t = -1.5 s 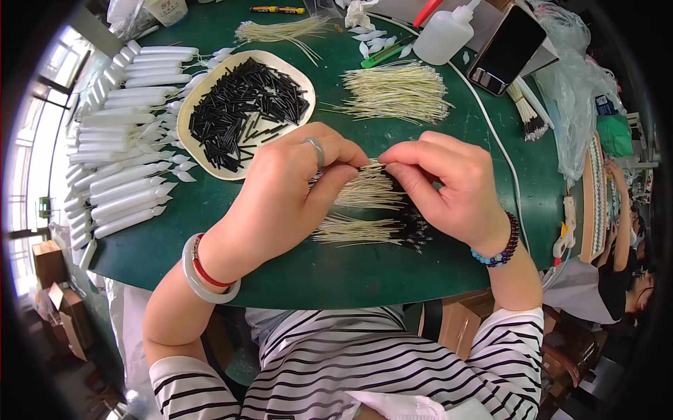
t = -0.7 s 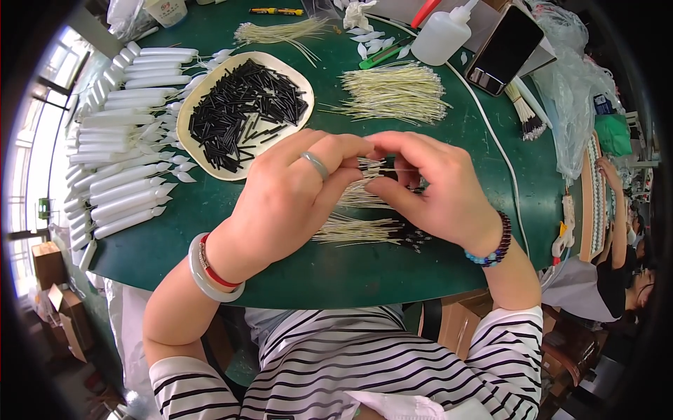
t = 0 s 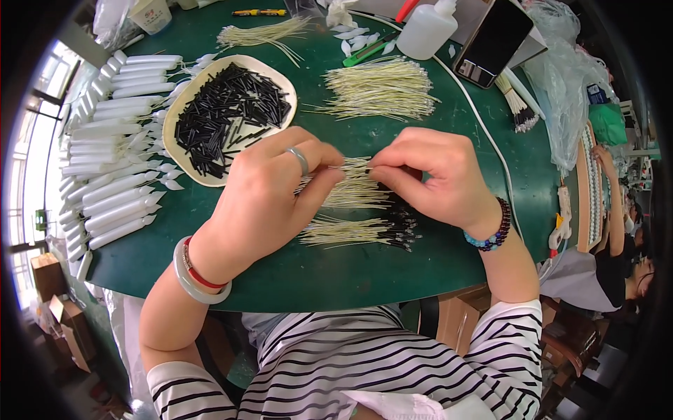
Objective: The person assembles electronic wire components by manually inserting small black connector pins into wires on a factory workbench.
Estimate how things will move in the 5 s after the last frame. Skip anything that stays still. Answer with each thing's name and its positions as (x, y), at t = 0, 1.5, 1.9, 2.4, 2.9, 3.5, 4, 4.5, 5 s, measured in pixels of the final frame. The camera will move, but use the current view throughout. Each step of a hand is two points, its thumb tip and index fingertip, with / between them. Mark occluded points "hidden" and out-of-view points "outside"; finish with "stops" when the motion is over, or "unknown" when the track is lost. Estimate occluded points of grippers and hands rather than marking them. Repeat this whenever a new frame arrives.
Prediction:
thin cream wire with LED tip: hidden (360, 111) (353, 119) (368, 161) (365, 165) (360, 177) (354, 166) hidden hidden
left hand: (323, 168)/(336, 155) (262, 132)/(257, 127) (252, 114)/(257, 106) (328, 172)/(345, 165) (330, 178)/(348, 168) (336, 174)/(345, 162) (316, 170)/(329, 157) (247, 129)/(249, 119) (254, 112)/(257, 104)
right hand: (376, 173)/(381, 163) (412, 112)/(409, 103) (404, 124)/(405, 117) (385, 160)/(375, 156) (380, 167)/(377, 160) (366, 180)/(357, 155) (380, 176)/(384, 166) (403, 109)/(408, 105) (415, 121)/(421, 116)

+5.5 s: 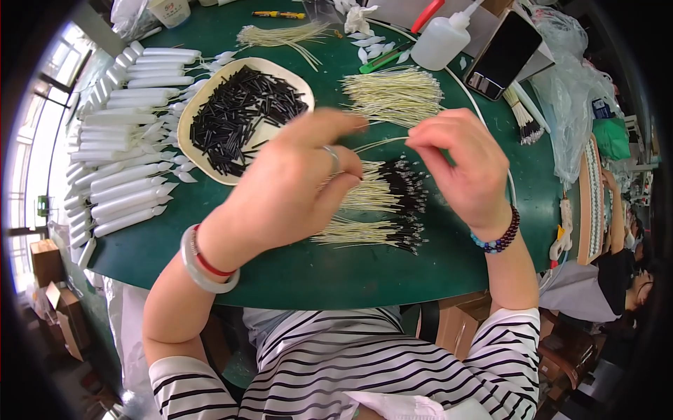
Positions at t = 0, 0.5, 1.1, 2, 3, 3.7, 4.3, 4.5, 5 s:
thin cream wire with LED tip: (381, 142) (374, 166) (374, 172) (380, 173) hidden (351, 147) (364, 156) (369, 160) hidden
small black sleeve: hidden (357, 194) (359, 174) (356, 174) hidden (376, 150) (386, 156) (390, 159) hidden
left hand: (344, 176)/(352, 169) (339, 194)/(350, 188) (340, 180)/(349, 170) (342, 180)/(351, 168) (340, 175)/(340, 168) (324, 123)/(323, 120) (342, 172)/(352, 167) (333, 163)/(340, 155) (329, 158)/(346, 148)
right hand: (417, 144)/(419, 138) (389, 184)/(385, 165) (384, 178)/(380, 169) (392, 182)/(390, 157) (401, 153)/(405, 140) (403, 127)/(410, 122) (420, 127)/(419, 117) (415, 132)/(410, 120) (402, 138)/(399, 129)

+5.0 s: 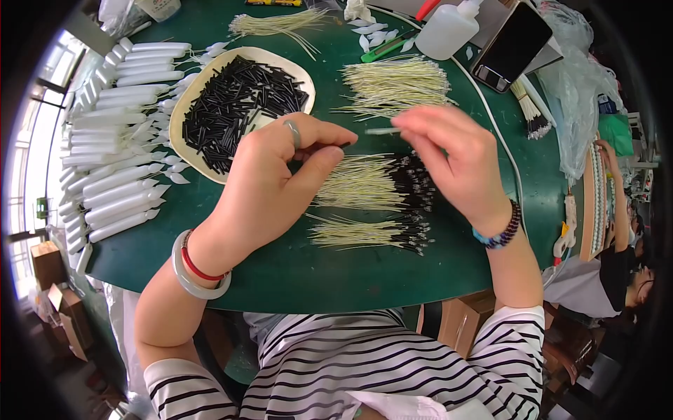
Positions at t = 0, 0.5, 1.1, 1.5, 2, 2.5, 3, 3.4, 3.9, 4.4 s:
thin cream wire with LED tip: (385, 130) (381, 125) (381, 159) (374, 163) (370, 179) (370, 175) hidden hidden hidden hidden
thin cream wire with LED tip: hidden hidden hidden hidden hidden hidden hidden (379, 110) (390, 141) (384, 156)
small black sleeve: hidden hidden hidden hidden hidden hidden hidden hidden (345, 151) (363, 159)
left hand: (329, 154)/(347, 142) (327, 151)/(340, 140) (344, 166)/(362, 156) (347, 172)/(362, 157) (345, 176)/(359, 162) (343, 177)/(347, 173) (338, 179)/(341, 173) (262, 134)/(259, 125) (329, 155)/(339, 142) (341, 167)/(359, 156)
right hand: (407, 132)/(404, 122) (406, 134)/(403, 125) (394, 159)/(388, 153) (382, 170)/(384, 161) (378, 185)/(384, 175) (384, 183)/(394, 177) (403, 129)/(411, 124) (413, 115)/(415, 108) (406, 144)/(401, 135) (397, 155)/(392, 150)

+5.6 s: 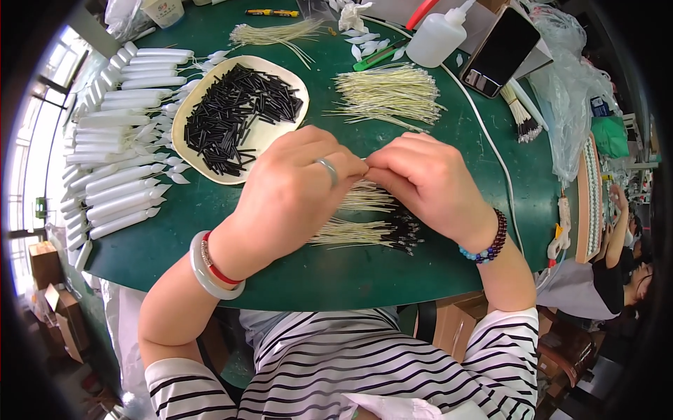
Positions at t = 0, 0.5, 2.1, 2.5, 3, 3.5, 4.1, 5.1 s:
thin cream wire with LED tip: hidden hidden (379, 123) (383, 151) (373, 164) (379, 166) (370, 165) (366, 167)
left hand: (347, 177)/(359, 168) (336, 175)/(339, 166) (268, 117)/(270, 112) (338, 181)/(346, 173) (339, 183)/(343, 173) (331, 176)/(354, 165) (333, 170)/(352, 161) (329, 167)/(337, 163)
right hand: (371, 184)/(376, 172) (377, 176)/(386, 167) (426, 126)/(426, 113) (405, 154)/(402, 132) (392, 166)/(389, 158) (399, 167)/(390, 162) (382, 180)/(380, 159) (383, 177)/(396, 170)

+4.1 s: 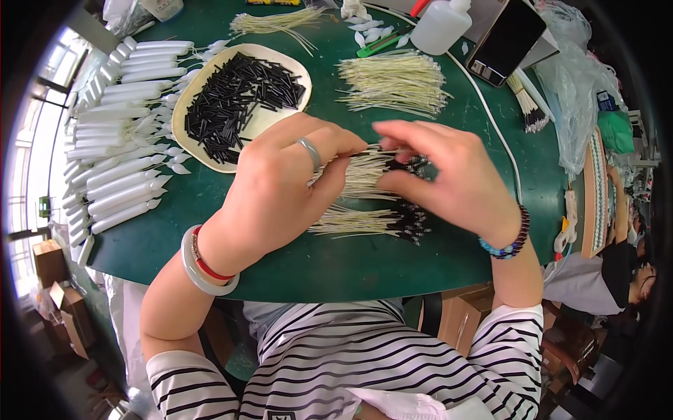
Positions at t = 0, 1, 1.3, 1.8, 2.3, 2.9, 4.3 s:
thin cream wire with LED tip: hidden hidden hidden (384, 115) (389, 112) hidden (382, 155)
left hand: (339, 157)/(359, 148) (336, 155)/(344, 150) (338, 165)/(343, 164) (244, 133)/(245, 125) (278, 124)/(281, 116) (348, 182)/(355, 175) (341, 164)/(354, 155)
right hand: (391, 168)/(388, 147) (392, 165)/(406, 159) (414, 134)/(425, 115) (418, 121)/(426, 117) (429, 125)/(427, 112) (393, 168)/(383, 154) (402, 157)/(397, 148)

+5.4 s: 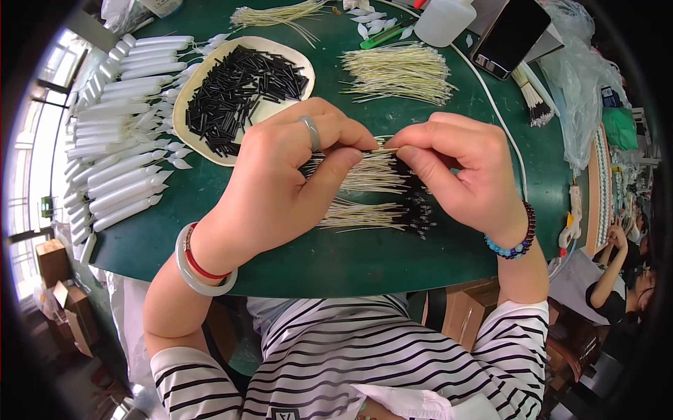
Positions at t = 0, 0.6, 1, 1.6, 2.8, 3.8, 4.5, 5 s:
thin cream wire with LED tip: (387, 150) (390, 150) (387, 150) (376, 164) hidden hidden hidden hidden
thin cream wire with LED tip: hidden hidden hidden hidden (393, 107) (393, 95) (385, 132) (384, 144)
left hand: (342, 155)/(359, 148) (339, 160)/(363, 150) (342, 158)/(365, 146) (349, 161)/(361, 148) (264, 125)/(260, 117) (265, 100)/(267, 97) (344, 158)/(351, 150) (337, 150)/(367, 140)
right hand: (407, 151)/(396, 144) (406, 148)/(399, 147) (404, 155)/(403, 146) (382, 170)/(383, 164) (423, 107)/(431, 106) (439, 104)/(436, 91) (400, 148)/(389, 130) (399, 147)/(389, 136)

